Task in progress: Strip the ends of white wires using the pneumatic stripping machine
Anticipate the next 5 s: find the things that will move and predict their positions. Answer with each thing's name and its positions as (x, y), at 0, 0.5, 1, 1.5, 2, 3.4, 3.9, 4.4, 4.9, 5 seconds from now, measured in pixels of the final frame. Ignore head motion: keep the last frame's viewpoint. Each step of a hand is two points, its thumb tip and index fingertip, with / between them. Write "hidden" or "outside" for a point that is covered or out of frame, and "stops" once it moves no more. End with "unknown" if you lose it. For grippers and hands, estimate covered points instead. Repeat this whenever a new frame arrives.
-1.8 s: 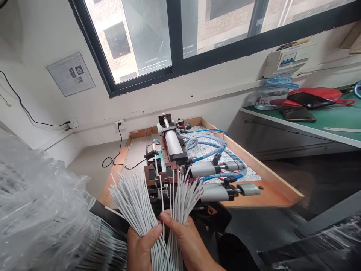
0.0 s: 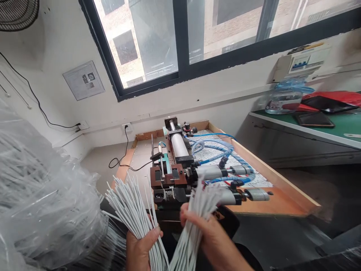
large bundle of white wires: (137, 218) (147, 231) (142, 218) (145, 220) (145, 220) (140, 213) (137, 210) (140, 201) (146, 211) (143, 211)
small bunch of stripped white wires: (195, 222) (182, 217) (171, 214) (182, 215) (185, 216) (188, 214) (188, 222) (185, 206) (186, 213) (187, 216)
left hand: (157, 227)/(149, 219) (167, 244)/(161, 231) (161, 227)/(154, 221) (166, 232)/(160, 225) (164, 230)/(159, 227) (159, 222)/(155, 219) (157, 215)/(153, 211) (157, 202)/(154, 200) (168, 219)/(163, 212) (164, 220)/(161, 215)
right hand: (188, 207)/(185, 206) (166, 227)/(163, 238) (170, 208)/(170, 219) (165, 211)/(164, 219) (168, 211)/(166, 220) (169, 209)/(174, 225) (167, 219)/(165, 227) (168, 201)/(168, 210) (168, 209)/(166, 218) (169, 210)/(166, 219)

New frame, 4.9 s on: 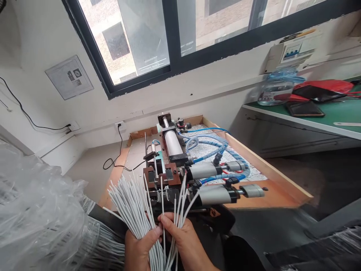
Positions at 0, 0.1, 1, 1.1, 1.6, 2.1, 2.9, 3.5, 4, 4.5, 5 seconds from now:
large bundle of white wires: (137, 218) (134, 219) (135, 225) (133, 225) (134, 225) (133, 227) (132, 221) (130, 237) (132, 269) (133, 256) (130, 229)
small bunch of stripped white wires: (179, 218) (181, 221) (183, 224) (182, 224) (173, 218) (181, 224) (177, 215) (197, 264) (183, 245) (172, 231) (164, 221)
left hand: (160, 226)/(156, 218) (157, 227)/(154, 221) (158, 233)/(152, 224) (155, 231)/(149, 224) (157, 234)/(153, 225) (156, 231)/(149, 226) (155, 226)/(148, 221) (153, 242)/(147, 235) (150, 257)/(146, 246) (155, 267)/(153, 260) (151, 231)/(149, 230)
right hand: (160, 215)/(159, 224) (162, 215)/(160, 225) (162, 219)/(162, 231) (161, 219)/(163, 232) (154, 220)/(154, 227) (163, 218)/(162, 228) (159, 212)/(159, 219) (211, 207)/(210, 226) outside outside (163, 214)/(162, 226)

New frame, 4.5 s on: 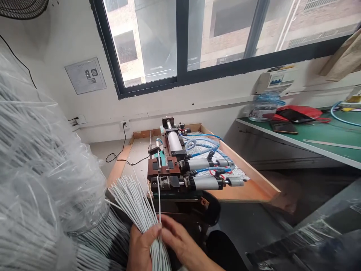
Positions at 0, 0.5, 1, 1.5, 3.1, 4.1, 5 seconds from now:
large bundle of white wires: (142, 216) (139, 200) hidden hidden hidden (131, 199) (137, 198)
small bunch of stripped white wires: (173, 201) (167, 195) (167, 190) (166, 191) (180, 214) (180, 214) (172, 207)
left hand: (159, 222)/(157, 220) (156, 202)/(153, 204) unknown
right hand: (161, 229)/(154, 225) (166, 190)/(165, 199) (166, 186)/(165, 194) (165, 184)/(162, 191) (171, 208)/(168, 222) (173, 210)/(171, 225) (164, 200)/(163, 213)

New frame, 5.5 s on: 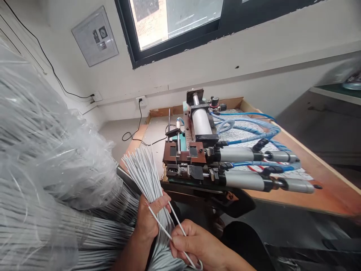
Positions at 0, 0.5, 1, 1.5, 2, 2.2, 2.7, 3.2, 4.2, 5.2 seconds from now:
large bundle of white wires: (151, 190) (137, 185) (147, 180) (147, 177) (149, 179) (152, 185) (158, 198) (150, 188) (152, 181) (153, 189)
small bunch of stripped white wires: (176, 237) (188, 211) (180, 191) (182, 185) (182, 185) (198, 194) (191, 194) (184, 193) (201, 190) (207, 203)
left hand: (167, 197)/(164, 192) (154, 186)/(150, 185) (163, 187)/(159, 185) (163, 183)/(159, 182) (166, 185)/(161, 184) (168, 190)/(163, 189) (180, 211)/(174, 198) (167, 195)/(164, 195) (168, 187)/(161, 181) (170, 201)/(166, 197)
right hand: (173, 236)/(173, 256) (185, 215)/(183, 225) (185, 180)/(176, 185) (184, 171)/(178, 178) (186, 172)/(179, 181) (201, 180)/(190, 184) (182, 200)/(175, 204) (182, 190)/(181, 200) (184, 178)/(183, 188) (185, 196)/(183, 206)

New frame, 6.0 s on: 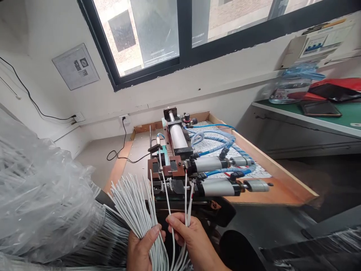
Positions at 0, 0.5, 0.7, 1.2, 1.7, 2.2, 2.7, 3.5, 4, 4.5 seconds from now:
large bundle of white wires: (139, 218) (141, 219) (137, 216) (138, 210) (140, 215) (140, 216) (139, 213) (138, 210) (136, 210) (140, 212)
small bunch of stripped white wires: (187, 218) (181, 217) (187, 212) (181, 203) (183, 211) (180, 212) (183, 208) (179, 205) (182, 207) (180, 210)
left hand: (159, 225)/(155, 223) (159, 228)/(154, 220) (157, 222)/(153, 219) (159, 215)/(154, 211) (159, 220)/(156, 217) (160, 222)/(156, 214) (160, 219)/(155, 215) (160, 218)/(155, 214) (157, 214)/(154, 214) (161, 219)/(156, 212)
right hand: (168, 214)/(169, 227) (162, 213)/(162, 220) (168, 207)/(167, 215) (165, 195)/(165, 205) (165, 206)/(162, 217) (160, 209)/(160, 214) (164, 203)/(165, 212) (162, 202)/(163, 214) (166, 202)/(167, 212) (163, 205)/(162, 213)

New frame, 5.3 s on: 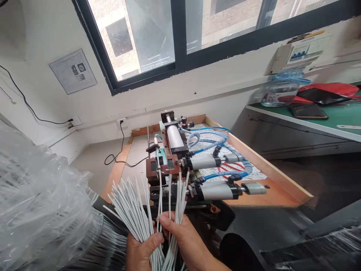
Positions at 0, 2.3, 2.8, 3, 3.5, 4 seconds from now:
large bundle of white wires: (138, 223) (145, 239) (141, 245) (139, 238) (139, 220) (142, 219)
left hand: (161, 232)/(156, 224) (153, 226)/(152, 224) (159, 257)/(154, 245) (159, 249)/(154, 239) (159, 229)/(153, 224) (163, 229)/(157, 222)

